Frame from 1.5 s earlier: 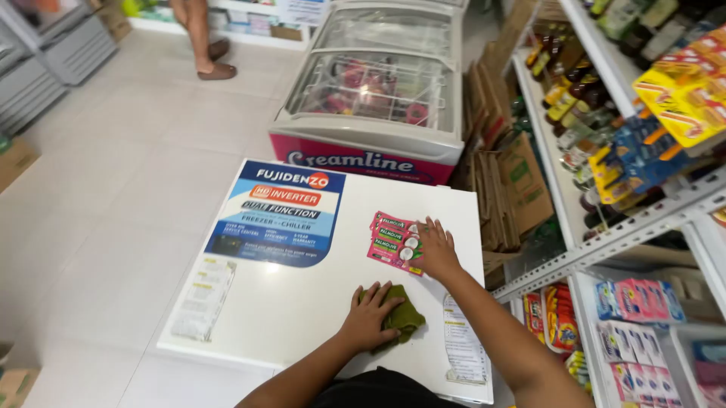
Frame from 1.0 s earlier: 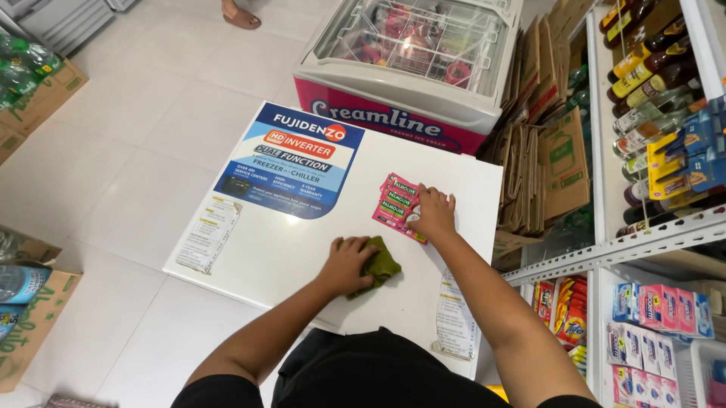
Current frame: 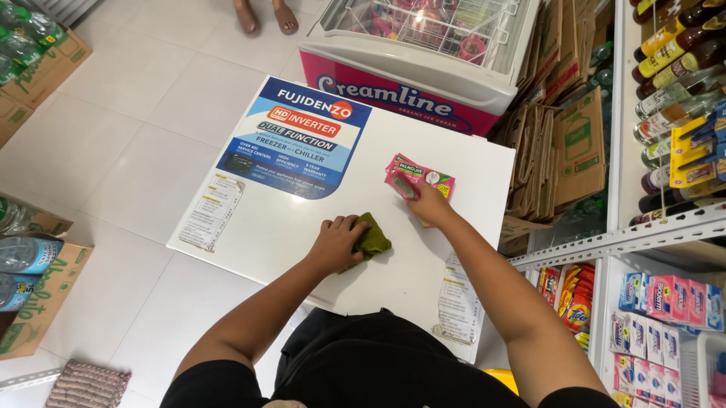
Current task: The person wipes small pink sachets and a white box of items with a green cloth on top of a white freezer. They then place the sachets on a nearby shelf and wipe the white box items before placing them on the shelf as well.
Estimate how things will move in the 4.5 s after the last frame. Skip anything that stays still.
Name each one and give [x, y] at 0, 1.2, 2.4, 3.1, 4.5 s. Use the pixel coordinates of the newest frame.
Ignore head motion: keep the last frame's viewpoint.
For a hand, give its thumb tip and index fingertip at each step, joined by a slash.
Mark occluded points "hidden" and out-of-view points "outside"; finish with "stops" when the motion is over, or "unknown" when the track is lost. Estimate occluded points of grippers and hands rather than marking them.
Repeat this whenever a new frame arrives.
green cloth: [370, 237] [434, 241] [512, 273] [441, 235] [483, 249]
bunch of pink sachets: [405, 186] [454, 266] [506, 282] [505, 243] [511, 246]
pink Palmolive sachet: hidden hidden hidden [467, 260] [470, 285]
left hand: [360, 253]/[368, 226] [428, 260]/[454, 223] [512, 308]/[536, 270] [477, 259]/[464, 234] [495, 276]/[503, 230]
right hand: [408, 205]/[408, 192] [494, 240]/[452, 225] [505, 254]/[468, 253] [486, 235]/[487, 231] [472, 246]/[465, 238]

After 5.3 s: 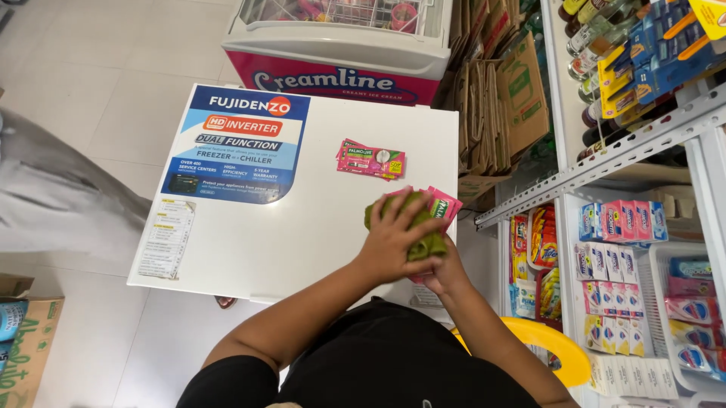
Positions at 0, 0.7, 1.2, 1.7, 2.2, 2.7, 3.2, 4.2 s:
green cloth: [417, 228] [374, 261] [309, 216] [274, 239] [368, 238] [368, 195] [406, 256] [384, 234]
bunch of pink sachets: [440, 213] [437, 215] [402, 233] [354, 243] [375, 207] [382, 240] [417, 219] [427, 258]
pink Palmolive sachet: [408, 232] [404, 232] [331, 204] [289, 225] [276, 236] stops
pink Palmolive sachet: hidden hidden hidden hidden hidden [369, 247] [393, 210] [414, 241]
left hand: [443, 265]/[447, 221] [408, 242]/[403, 224] [326, 220]/[321, 213] [295, 246]/[283, 228] [375, 272]/[368, 208] [375, 202]/[371, 174] [413, 297]/[427, 267] [395, 241]/[393, 221]
right hand: [433, 220]/[409, 221] [417, 228]/[415, 223] [402, 215]/[385, 220] [358, 228]/[337, 228] [373, 215]/[356, 219] [385, 225]/[372, 224] [412, 228]/[394, 231] [429, 232]/[414, 232]

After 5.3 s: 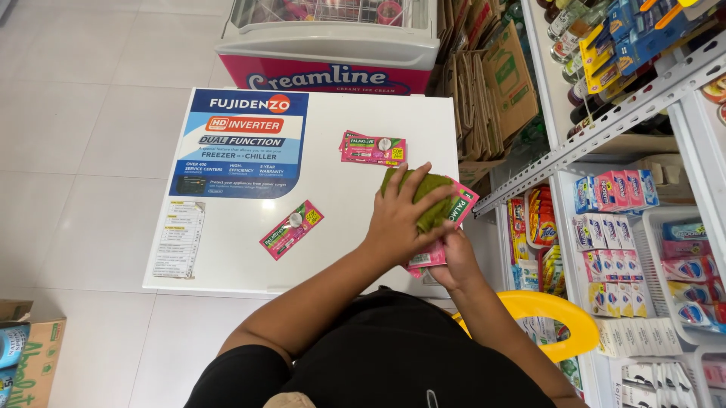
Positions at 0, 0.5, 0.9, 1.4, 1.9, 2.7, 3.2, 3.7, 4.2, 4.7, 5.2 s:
green cloth: [425, 199] [421, 216] [426, 205] [370, 229] [356, 248] [356, 248] [356, 248] [376, 234] [464, 245] [450, 165] [424, 209]
bunch of pink sachets: [456, 213] [467, 211] [461, 217] [453, 215] [379, 221] [360, 246] [392, 248] [438, 246] [502, 238] [462, 247] [467, 216]
pink Palmolive sachet: [427, 247] [438, 242] [434, 245] [426, 227] [339, 236] [286, 222] [262, 225] [276, 224] stops
pink Palmolive sachet: hidden hidden hidden hidden hidden hidden hidden hidden hidden [447, 239] [418, 221]
left hand: [453, 225]/[453, 188] [442, 251]/[445, 198] [449, 227]/[449, 188] [394, 254]/[387, 225] [342, 226]/[340, 222] [316, 236]/[296, 205] [311, 238]/[312, 207] [371, 249]/[386, 234] [459, 290]/[492, 242] [463, 180]/[473, 144] [437, 238]/[436, 167]
right hand: [436, 213]/[425, 209] [441, 218]/[441, 217] [437, 229]/[432, 219] [434, 226]/[435, 220] [362, 224]/[354, 209] [365, 236]/[350, 221] [403, 240]/[391, 224] [449, 243]/[444, 231] [459, 234]/[457, 224] [471, 240]/[471, 227] [450, 222]/[443, 214]

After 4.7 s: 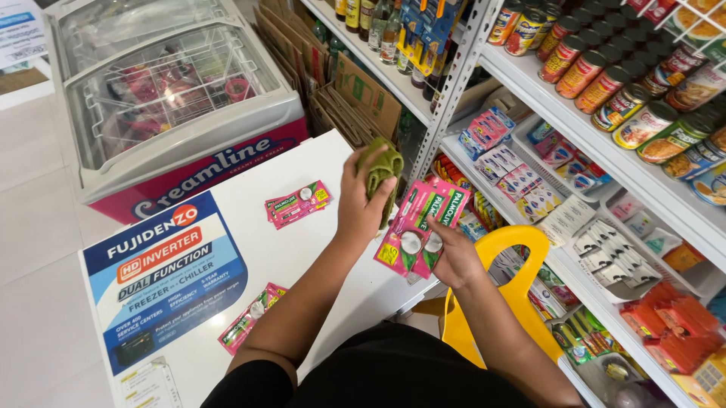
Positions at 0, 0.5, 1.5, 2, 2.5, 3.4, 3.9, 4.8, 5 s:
green cloth: [380, 170] [385, 213] [370, 262] [365, 245] [307, 237] [318, 325] [318, 325] [314, 315] [317, 295]
bunch of pink sachets: [423, 229] [409, 205] [351, 211] [352, 199] [365, 219] [330, 258] [350, 263] [364, 261] [368, 246]
pink Palmolive sachet: [408, 230] [378, 231] [316, 234] [317, 226] [359, 250] [320, 291] [247, 300] [250, 318] [250, 318]
left hand: [394, 176]/[384, 147] [405, 231]/[368, 179] [374, 253]/[377, 237] [395, 260]/[351, 208] [312, 220]/[298, 215] [315, 291]/[307, 284] [263, 301]/[242, 306] [343, 298]/[321, 258] [362, 299]/[352, 267]
right hand: [426, 219]/[419, 210] [400, 217]/[390, 215] [344, 212]/[332, 223] [346, 225]/[340, 229] [358, 235]/[349, 234] [317, 283]/[310, 267] [336, 259]/[326, 262] [362, 242]/[345, 244] [369, 226]/[347, 235]

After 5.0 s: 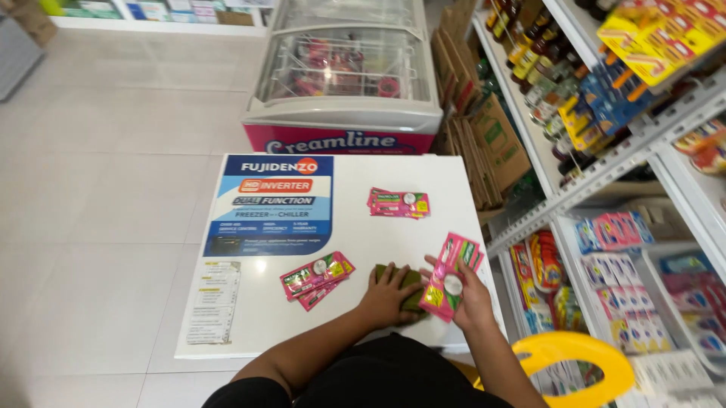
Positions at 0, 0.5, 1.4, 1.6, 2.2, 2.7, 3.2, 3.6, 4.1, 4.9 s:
green cloth: [402, 289] [468, 234] [531, 240] [517, 226] [464, 229] [477, 269] [506, 263] [483, 233] [414, 257] [413, 287]
bunch of pink sachets: [450, 275] [486, 257] [514, 214] [507, 221] [476, 255] [466, 264] [481, 246] [477, 261] [491, 250] [438, 288]
pink Palmolive sachet: hidden hidden hidden hidden hidden hidden hidden [473, 287] [473, 270] [392, 289]
left hand: [417, 319]/[422, 286] [457, 245]/[454, 209] [530, 293]/[539, 242] [518, 265]/[515, 214] [472, 245]/[456, 208] [477, 269]/[477, 246] [516, 307]/[507, 239] [500, 255]/[492, 212] [428, 252]/[412, 236] [390, 288]/[391, 276]
right hand: [462, 258]/[435, 255] [497, 249]/[476, 240] [502, 236]/[472, 229] [495, 235]/[469, 227] [461, 242]/[464, 234] [467, 227]/[442, 236] [467, 243]/[452, 248] [471, 255]/[458, 253] [483, 256]/[472, 253] [425, 276]/[415, 264]

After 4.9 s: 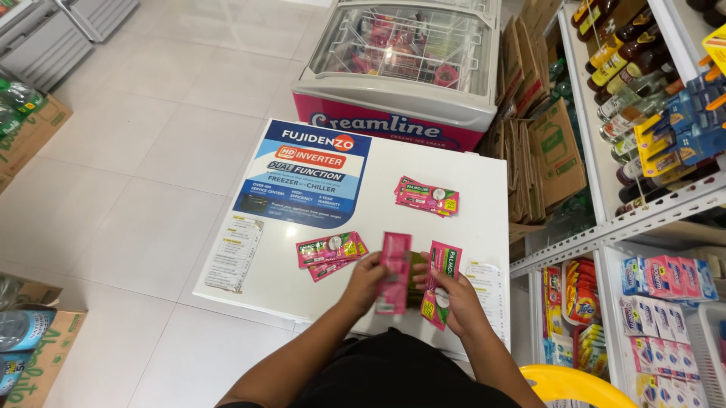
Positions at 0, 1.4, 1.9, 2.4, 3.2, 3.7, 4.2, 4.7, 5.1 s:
green cloth: [415, 277] [408, 263] [472, 298] [462, 211] [460, 226] [474, 263] [489, 265] [416, 218] [407, 291]
bunch of pink sachets: [440, 283] [445, 276] [476, 252] [455, 277] [450, 298] [509, 273] [473, 224] [455, 278] [431, 263]
pink Palmolive sachet: [394, 273] [328, 243] stops
left hand: [392, 272]/[396, 261] [411, 271]/[422, 251] [458, 331]/[496, 294] [471, 217]/[481, 191] [464, 223]/[475, 205] [471, 288]/[487, 247] [499, 275]/[514, 238] [413, 224]/[407, 196] [414, 291]/[412, 262]
right hand: [429, 268]/[423, 255] [482, 263]/[447, 246] [483, 270]/[452, 259] [483, 269]/[452, 256] [454, 280]/[462, 272] [536, 254]/[523, 237] [508, 227]/[468, 217] [457, 249]/[429, 257] [431, 285]/[428, 260]

